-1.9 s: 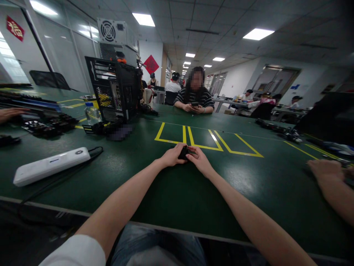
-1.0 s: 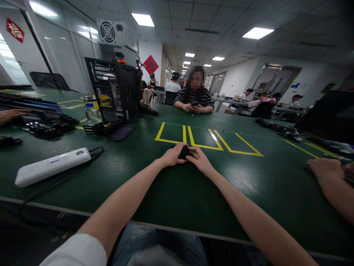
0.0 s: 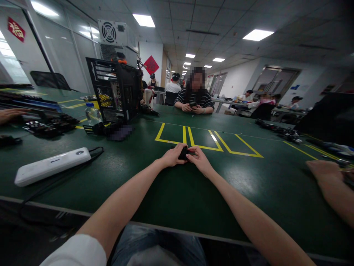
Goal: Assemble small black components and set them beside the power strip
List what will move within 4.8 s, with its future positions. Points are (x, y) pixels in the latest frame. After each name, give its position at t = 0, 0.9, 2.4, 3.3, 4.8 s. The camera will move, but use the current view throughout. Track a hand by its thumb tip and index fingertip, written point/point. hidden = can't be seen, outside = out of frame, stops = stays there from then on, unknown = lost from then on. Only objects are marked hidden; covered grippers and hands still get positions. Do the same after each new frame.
small black component: (184, 153) (183, 153) (185, 153) (165, 170) (188, 152)
left hand: (186, 162)/(188, 147) (186, 162)/(188, 147) (186, 159)/(183, 145) (168, 181)/(172, 166) (190, 159)/(192, 146)
right hand: (188, 156)/(189, 150) (188, 158)/(188, 150) (190, 160)/(191, 150) (199, 153)/(196, 149) (190, 150)/(189, 148)

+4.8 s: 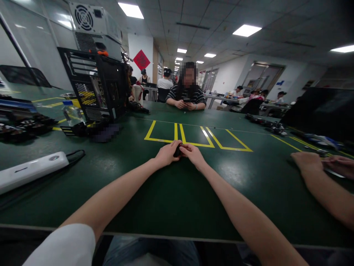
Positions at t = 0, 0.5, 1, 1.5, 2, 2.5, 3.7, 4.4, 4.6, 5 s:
right hand: (180, 148)/(179, 146) (179, 152)/(179, 148) (179, 154)/(180, 149) (178, 157)/(180, 148) (178, 153)/(178, 147) (179, 152)/(179, 147) (178, 156)/(179, 148) (179, 155)/(179, 149) (179, 152)/(179, 147) (178, 155)/(179, 149)

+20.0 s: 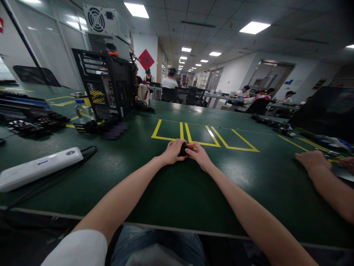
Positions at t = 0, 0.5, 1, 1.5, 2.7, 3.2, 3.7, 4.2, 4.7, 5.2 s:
right hand: (187, 150)/(187, 146) (186, 154)/(186, 146) (185, 154)/(186, 146) (186, 151)/(187, 146) (186, 153)/(186, 147) (185, 154)/(186, 146) (186, 152)/(186, 145) (186, 156)/(187, 148) (185, 158)/(185, 148) (186, 163)/(185, 148)

